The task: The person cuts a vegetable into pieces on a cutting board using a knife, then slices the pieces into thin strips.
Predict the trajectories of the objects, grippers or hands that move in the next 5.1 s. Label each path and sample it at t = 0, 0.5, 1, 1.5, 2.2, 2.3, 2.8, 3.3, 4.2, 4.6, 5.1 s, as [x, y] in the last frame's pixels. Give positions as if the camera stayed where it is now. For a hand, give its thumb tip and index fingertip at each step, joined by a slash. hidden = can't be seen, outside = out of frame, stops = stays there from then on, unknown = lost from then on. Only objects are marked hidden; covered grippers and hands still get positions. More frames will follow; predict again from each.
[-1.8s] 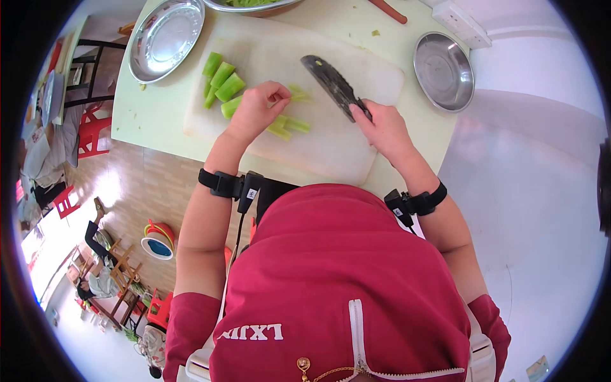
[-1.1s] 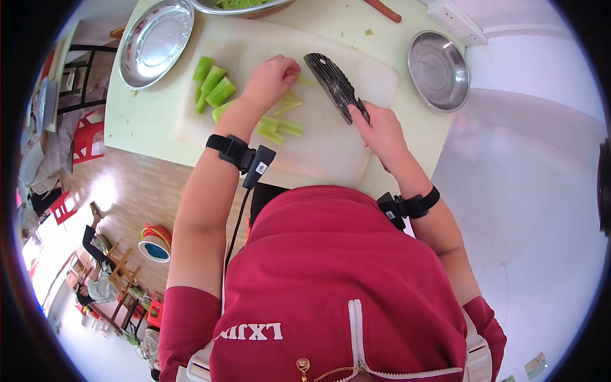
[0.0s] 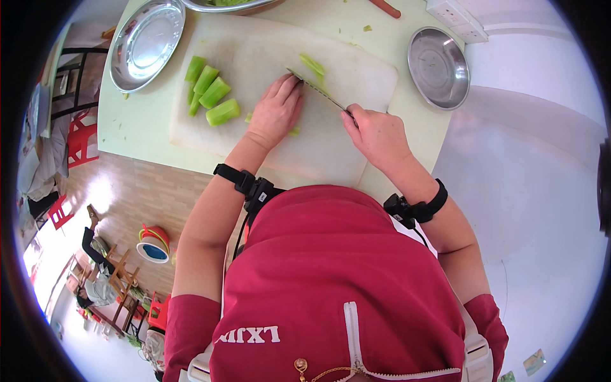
patterned cleaver with wooden handle: [329, 97] [312, 81] [323, 91] [326, 93] [325, 94] [319, 90] [319, 92] [336, 84] [323, 92] [324, 102] [324, 100]
thin green vegetable slices: [297, 84] [297, 82] [295, 81] [293, 82] [297, 84] [297, 85] [284, 99] [287, 99] [293, 85] stops
left hand: [299, 99]/[301, 85] [299, 98]/[302, 83] [294, 100]/[297, 87] [291, 104]/[295, 89] [294, 103]/[298, 88] [294, 103]/[298, 89] [272, 106]/[274, 91] [277, 112]/[278, 106] [296, 107]/[300, 90] stops
right hand: [345, 117]/[355, 120] [328, 97]/[340, 103] [338, 109]/[349, 116] [340, 111]/[352, 120] [340, 110]/[352, 117] [333, 107]/[346, 113] [336, 105]/[346, 116] [348, 100]/[357, 111] [338, 112]/[350, 119] [342, 120]/[350, 122] [343, 120]/[353, 123]

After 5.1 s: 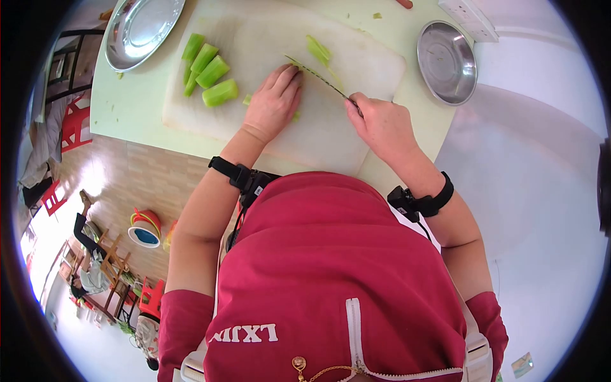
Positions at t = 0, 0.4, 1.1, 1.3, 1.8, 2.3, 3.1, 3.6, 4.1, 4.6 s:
patterned cleaver with wooden handle: [328, 84] [327, 83] [337, 69] [345, 70] [350, 74] [344, 78] [338, 80] [328, 77] [327, 76] [325, 68]
thin green vegetable slices: [299, 70] [298, 70] [290, 81] [290, 81] [291, 80] [286, 81] [296, 63] stops
left hand: [297, 91]/[300, 75] [297, 91]/[300, 75] [274, 79]/[278, 63] [288, 71]/[289, 56] [286, 74]/[291, 60] [272, 93]/[273, 86] [290, 82]/[296, 69] [297, 86]/[304, 69] stops
right hand: [348, 106]/[358, 110] [348, 105]/[358, 109] [352, 88]/[356, 100] [355, 88]/[362, 108] [360, 91]/[366, 112] [356, 94]/[362, 110] [351, 100]/[360, 110] [342, 97]/[355, 108] [342, 94]/[354, 104] [341, 86]/[352, 99]

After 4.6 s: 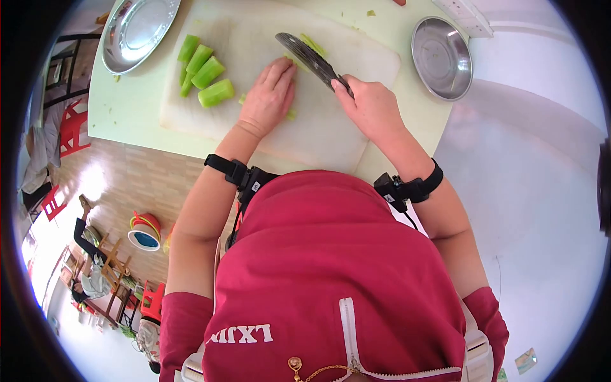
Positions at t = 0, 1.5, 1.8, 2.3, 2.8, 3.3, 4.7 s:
patterned cleaver with wooden handle: [319, 66] [324, 74] [310, 84] [306, 77] [315, 76] [348, 101] [363, 123]
thin green vegetable slices: [294, 60] [283, 77] [283, 77] hidden hidden hidden hidden
left hand: [291, 84]/[295, 66] [273, 84]/[278, 72] [277, 90]/[283, 77] [275, 89]/[281, 75] [234, 93]/[234, 77] [297, 75]/[298, 53] [297, 65]/[299, 47]
right hand: [335, 83]/[346, 96] [339, 92]/[347, 105] [325, 101]/[339, 111] [321, 92]/[333, 104] [330, 95]/[340, 103] [374, 124]/[370, 101] [376, 158]/[383, 139]

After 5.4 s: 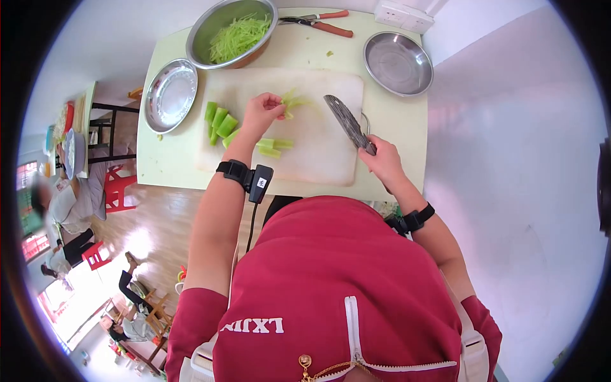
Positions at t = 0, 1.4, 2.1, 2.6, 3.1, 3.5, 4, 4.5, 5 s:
bunch of thin green vegetable strips: [289, 103] [239, 39] hidden hidden hidden hidden hidden hidden hidden
left hand: [285, 106]/[282, 103] [287, 108]/[286, 102] [241, 55]/[240, 45] [306, 111]/[310, 104] [309, 118]/[313, 113] [282, 119]/[286, 110] [287, 115]/[289, 111] [219, 33]/[216, 24] [303, 108]/[300, 105]

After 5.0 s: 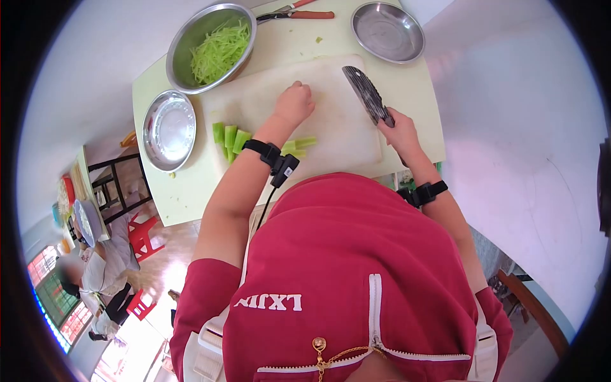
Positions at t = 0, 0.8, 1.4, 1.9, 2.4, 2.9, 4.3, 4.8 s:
patterned cleaver with wooden handle: [368, 97] [347, 95] [338, 109] stops
left hand: [310, 103]/[306, 100] [227, 99]/[224, 90] [248, 157]/[244, 147] [257, 163]/[251, 151] [255, 167]/[249, 154] [255, 167]/[250, 154] [263, 169]/[257, 156] [268, 165]/[263, 154]
right hand: [379, 122]/[380, 116] [366, 120]/[368, 103] [487, 334]/[466, 328] outside unknown

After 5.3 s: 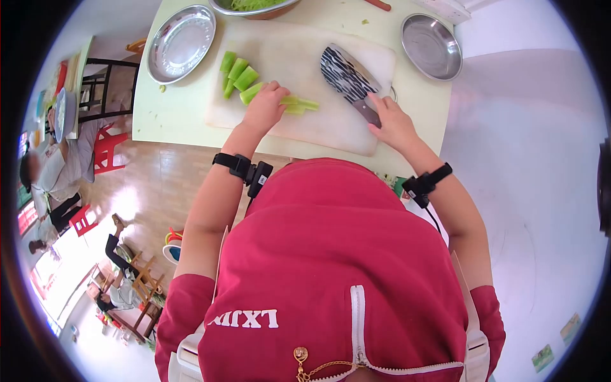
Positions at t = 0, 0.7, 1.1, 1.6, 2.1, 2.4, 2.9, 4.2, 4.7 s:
patterned cleaver with wooden handle: [354, 84] [354, 73] [347, 68] [333, 71] [330, 68] [329, 61] [333, 73] stops
stack of flat green vegetable slices: [298, 103] [315, 73] [321, 73] [321, 72] [319, 72] [321, 72] [317, 74] [318, 75] [319, 81]
left hand: [283, 105]/[287, 95] [315, 74]/[308, 64] [317, 83]/[322, 74] [320, 79]/[321, 73] [319, 81]/[321, 73] [318, 83]/[320, 74] [316, 90]/[319, 76] stops
right hand: [372, 125]/[372, 93] [366, 101]/[363, 93] [354, 88]/[354, 82] [348, 91]/[350, 86] [342, 92]/[347, 90] [341, 79]/[345, 80] [345, 96]/[349, 92] [352, 98]/[355, 95] [351, 101]/[354, 99]

